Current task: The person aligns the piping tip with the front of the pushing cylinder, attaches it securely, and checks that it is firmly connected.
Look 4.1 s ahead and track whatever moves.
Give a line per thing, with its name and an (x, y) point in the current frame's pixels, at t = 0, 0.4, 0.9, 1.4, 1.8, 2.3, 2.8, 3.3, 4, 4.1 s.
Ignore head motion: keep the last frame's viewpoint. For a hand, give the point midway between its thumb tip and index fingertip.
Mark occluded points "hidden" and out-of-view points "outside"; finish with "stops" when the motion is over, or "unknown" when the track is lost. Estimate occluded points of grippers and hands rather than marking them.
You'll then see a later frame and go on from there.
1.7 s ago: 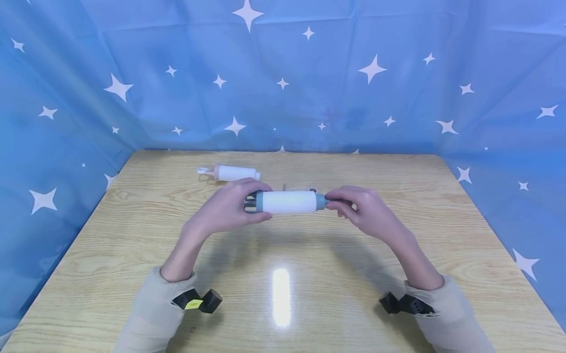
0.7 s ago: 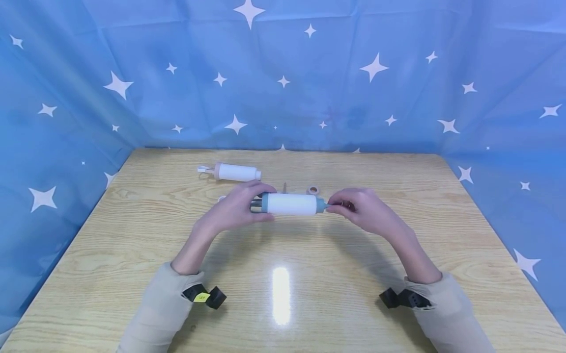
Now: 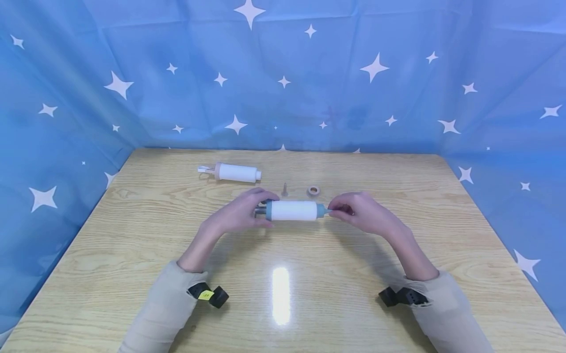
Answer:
left hand: (282, 213) (280, 215) (279, 219) (279, 221) (280, 219) (281, 209) (277, 201) (275, 194) (278, 188) (280, 188)
right hand: (337, 215) (337, 216) (337, 220) (335, 223) (335, 223) (333, 222) (339, 213) (342, 201) (333, 191) (330, 190)

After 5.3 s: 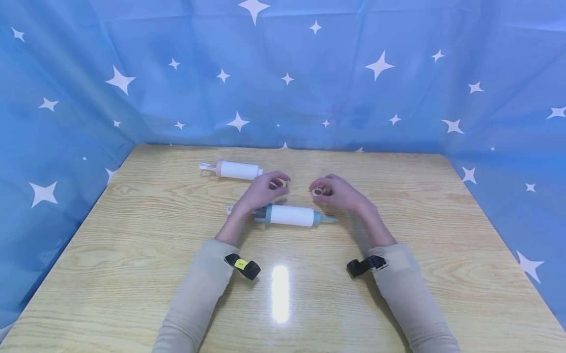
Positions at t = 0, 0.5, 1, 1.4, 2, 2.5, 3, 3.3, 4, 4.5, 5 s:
slender pink piping tip: (286, 185) (285, 186) (284, 184) (283, 179) (289, 178) (288, 180) (290, 182) (293, 181) (298, 183) stops
pink screw-on ring: (317, 191) (316, 192) (316, 192) (315, 191) (312, 188) (311, 185) (314, 177) (315, 175) (314, 179) (310, 182) (309, 182)
left hand: (296, 185) (296, 187) (293, 185) (293, 179) (298, 179) (296, 183) (299, 186) (302, 185) (309, 186) stops
right hand: (319, 195) (319, 195) (319, 196) (319, 193) (316, 189) (318, 186) (320, 180) (322, 179) (322, 183) (318, 187) (318, 187)

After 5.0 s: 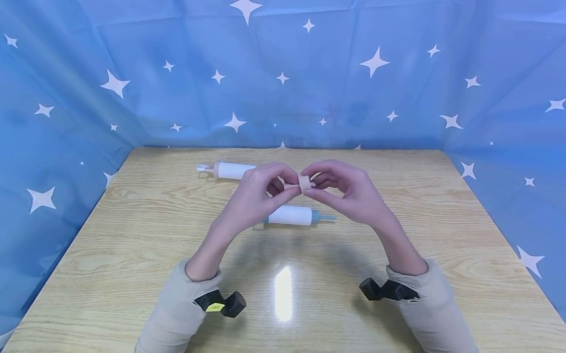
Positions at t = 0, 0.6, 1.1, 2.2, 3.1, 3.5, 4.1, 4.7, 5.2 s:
slender pink piping tip: (294, 185) (308, 184) (313, 182) stops

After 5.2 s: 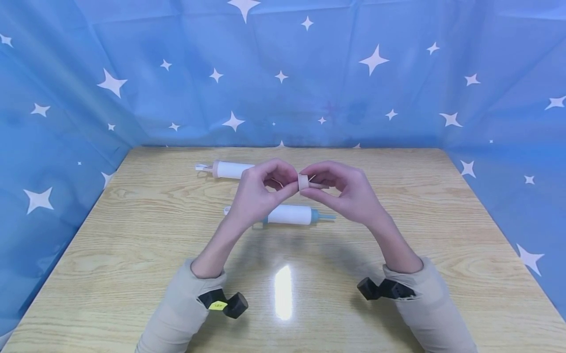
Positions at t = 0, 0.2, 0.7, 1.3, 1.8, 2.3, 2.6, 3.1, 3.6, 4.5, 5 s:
left hand: (304, 183) (304, 182) (300, 179) (283, 167) (276, 164) (269, 163) (263, 164) (256, 169) (253, 173) (247, 174) (241, 179)

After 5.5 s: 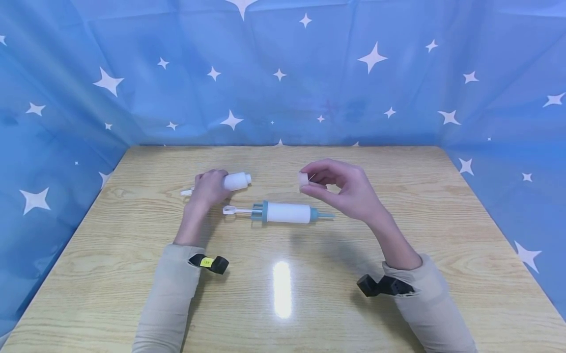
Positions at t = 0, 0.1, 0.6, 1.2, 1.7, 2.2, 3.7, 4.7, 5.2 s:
white piping syringe with pink plunger: (230, 182) (230, 182) (237, 176) (251, 169) (262, 170) (269, 176) (273, 180) stops
slender pink piping tip: (314, 178) (314, 178) (315, 178) (317, 178) (319, 175) (324, 171) (328, 175) stops
pink screw-on ring: (302, 178) (302, 179) (304, 178) (305, 178) (308, 175) (312, 170) (312, 176) stops
left hand: (236, 184) (235, 185) (243, 177) (262, 170) (274, 171) (282, 178) (285, 183) stops
right hand: (312, 184) (312, 184) (313, 183) (314, 183) (317, 180) (321, 176) stops

